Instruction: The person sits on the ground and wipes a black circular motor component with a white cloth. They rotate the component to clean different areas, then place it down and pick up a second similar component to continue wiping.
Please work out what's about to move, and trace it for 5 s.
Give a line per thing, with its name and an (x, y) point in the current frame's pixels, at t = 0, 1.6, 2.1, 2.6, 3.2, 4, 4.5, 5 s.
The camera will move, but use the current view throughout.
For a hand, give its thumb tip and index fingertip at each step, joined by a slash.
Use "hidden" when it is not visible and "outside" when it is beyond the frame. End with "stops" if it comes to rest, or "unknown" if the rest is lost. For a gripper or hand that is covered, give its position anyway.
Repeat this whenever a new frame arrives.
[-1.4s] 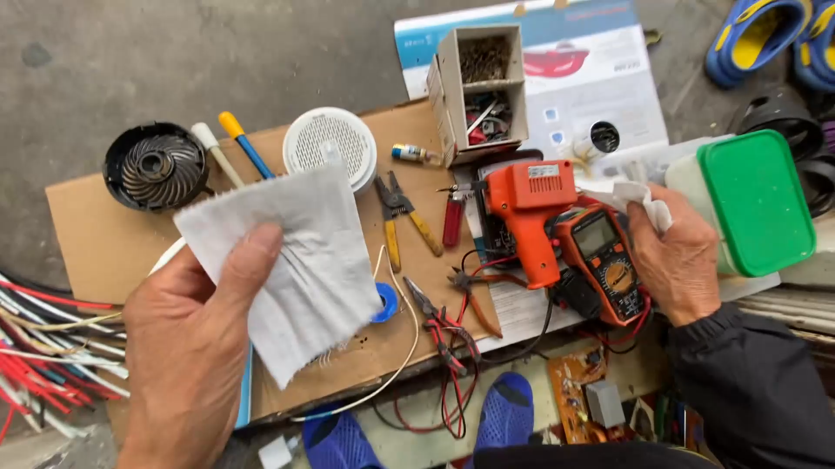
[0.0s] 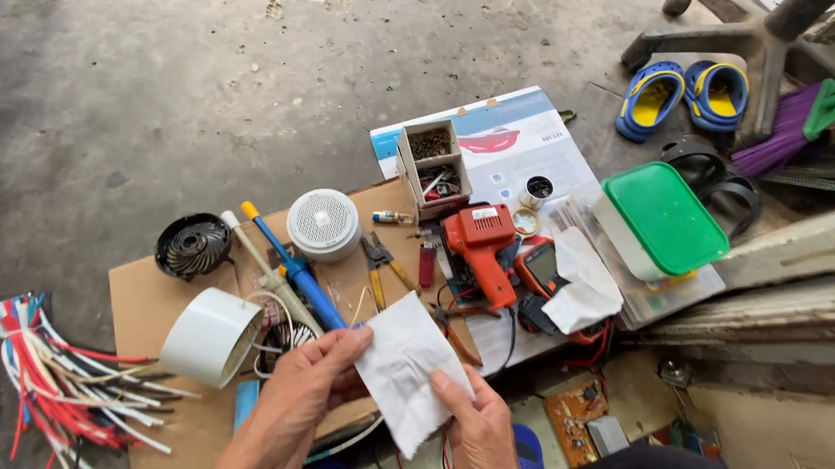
small white wiping cloth: (408, 369) (402, 370) (537, 246) (515, 244) (550, 239) (549, 245) (532, 247) (515, 249)
black circular spiral-vented motor component: (193, 246) (193, 246) (193, 246) (193, 246) (193, 246) (193, 246) (193, 246) (164, 230)
left hand: (371, 332)/(380, 345) (395, 405)/(391, 396) unknown
right hand: (437, 371)/(432, 359) (394, 373)/(397, 356) (557, 268)/(551, 248) (490, 195)/(470, 216) (544, 228)/(539, 224) (548, 228)/(532, 261) unknown

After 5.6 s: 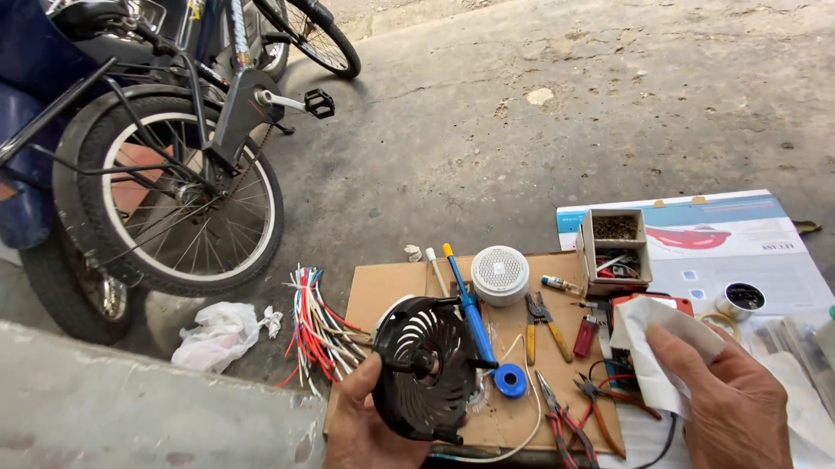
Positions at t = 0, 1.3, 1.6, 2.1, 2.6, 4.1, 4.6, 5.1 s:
small white wiping cloth: (659, 345) (502, 447) (454, 430) (444, 437) (445, 424) (495, 420) (438, 414) (413, 341)
black circular spiral-vented motor component: (424, 366) (454, 457) (446, 456) (441, 460) (441, 454) (448, 455) (444, 454) (396, 407)
left hand: (377, 361)/(429, 332) (399, 437)/(473, 424) (401, 440)/(458, 410) (394, 434)/(453, 408) (409, 441)/(449, 412) (406, 431)/(452, 406) (405, 432)/(452, 404) (347, 358)/(414, 340)
right hand: (651, 332)/(658, 314) (508, 445)/(505, 415) (469, 435)/(464, 411) (443, 445)/(445, 440) (458, 451)/(445, 421) (499, 425)/(500, 395) (448, 438)/(434, 418) (413, 364)/(409, 363)

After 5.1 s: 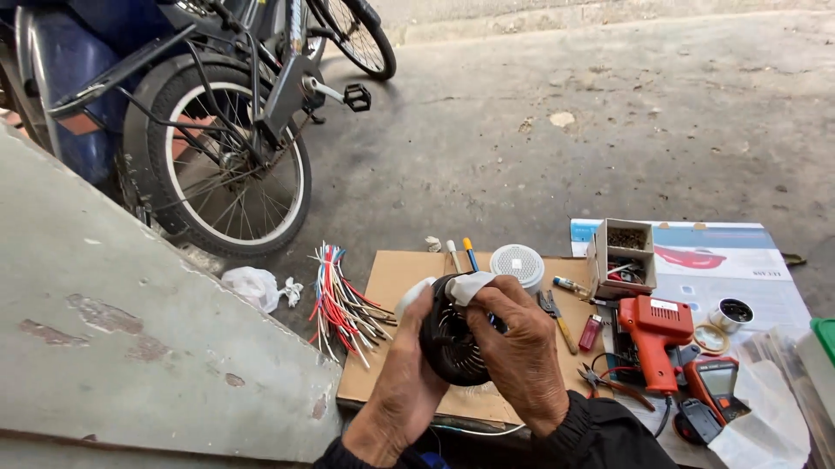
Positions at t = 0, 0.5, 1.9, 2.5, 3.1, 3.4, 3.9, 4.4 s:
small white wiping cloth: (470, 287) (473, 255) (500, 191) (492, 213) (523, 194) (520, 197) (521, 200) (512, 211)
black circular spiral-vented motor component: (459, 331) (465, 301) (480, 231) (489, 237) (492, 238) (502, 238) stops
left hand: (420, 288)/(472, 284) (441, 250)/(483, 251) (448, 196)/(493, 198) (467, 200)/(494, 198) (459, 201)/(498, 202) (472, 201)/(510, 204) (480, 204)/(506, 196) (476, 203)/(503, 198)
right hand: (468, 305)/(465, 304) (470, 274)/(459, 262) (491, 206)/(490, 195) (501, 226)/(501, 230) (513, 213)/(514, 212) (502, 212)/(506, 207) (509, 209)/(512, 216) (508, 225)/(522, 236)

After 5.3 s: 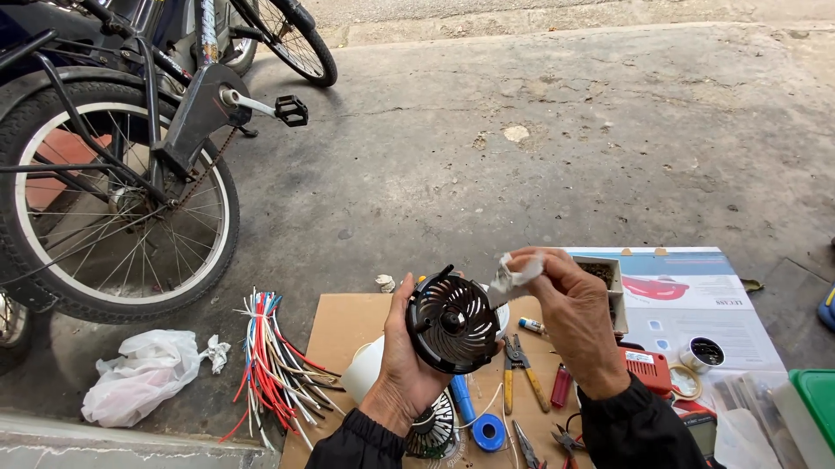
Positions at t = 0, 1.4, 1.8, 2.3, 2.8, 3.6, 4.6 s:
small white wiping cloth: (514, 272) (493, 273) (476, 270) (464, 282) (469, 277) (454, 304) (451, 296)
black circular spiral-vented motor component: (451, 320) (448, 317) (447, 320) (443, 324) (444, 321) (434, 313) (431, 311)
left hand: (412, 275)/(464, 274) (413, 270)/(457, 272) (411, 274)/(457, 276) (411, 274)/(446, 286) (413, 272)/(449, 281) (407, 273)/(444, 277) (400, 279)/(427, 252)
right hand: (518, 273)/(504, 270) (492, 282)/(496, 284) (482, 281)/(479, 271) (463, 302)/(464, 292) (470, 293)/(468, 275) (454, 320)/(453, 324) (447, 314)/(443, 319)

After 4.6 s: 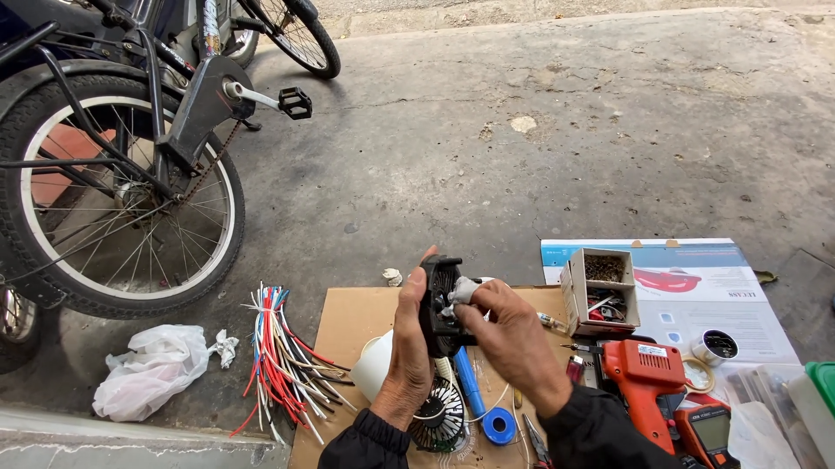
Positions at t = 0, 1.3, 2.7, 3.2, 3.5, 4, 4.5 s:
small white wiping cloth: (462, 290) (467, 290) (460, 295) (497, 280) (492, 285) (504, 272) (493, 275)
black circular spiral-vented motor component: (442, 306) (434, 304) (425, 299) (413, 294) (419, 296) (445, 316) (440, 322)
left hand: (411, 274)/(438, 247) (389, 273)/(436, 252) (387, 282)/(419, 248) (370, 276)/(401, 244) (376, 280)/(403, 245) (398, 270)/(429, 260) (406, 278)/(453, 273)
right hand: (458, 309)/(454, 314) (462, 307)/(462, 311) (456, 304)/(456, 310) (494, 288)/(481, 282) (488, 288)/(481, 289) (503, 276)/(495, 276) (494, 279)/(490, 287)

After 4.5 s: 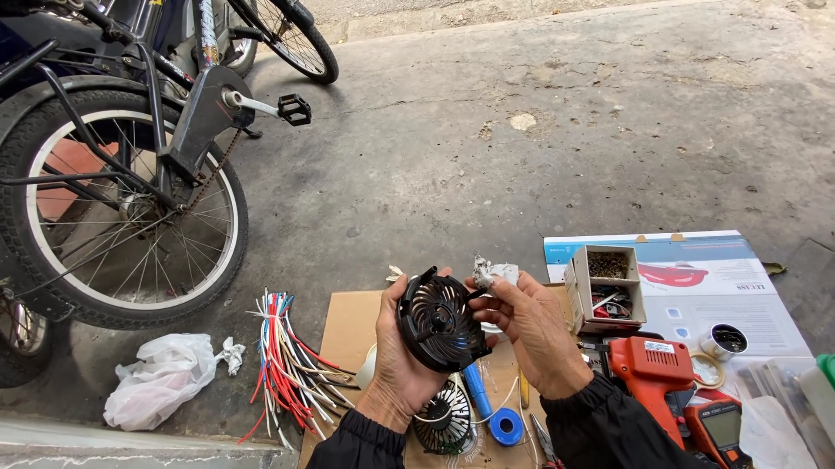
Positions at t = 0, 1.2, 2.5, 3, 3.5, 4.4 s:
small white wiping cloth: (493, 272) (474, 297) (456, 332) (461, 309) (456, 291) (454, 289)
left hand: (405, 278)/(453, 271) (424, 276)/(461, 283) (414, 275)/(448, 281) (414, 274)/(457, 278) (420, 274)/(447, 288) (410, 272)/(441, 270)
right hand: (494, 277)/(490, 285) (482, 304)/(474, 316) (463, 339)/(461, 341) (474, 307)/(472, 302) (464, 307)/(462, 302) (462, 305)/(457, 289)

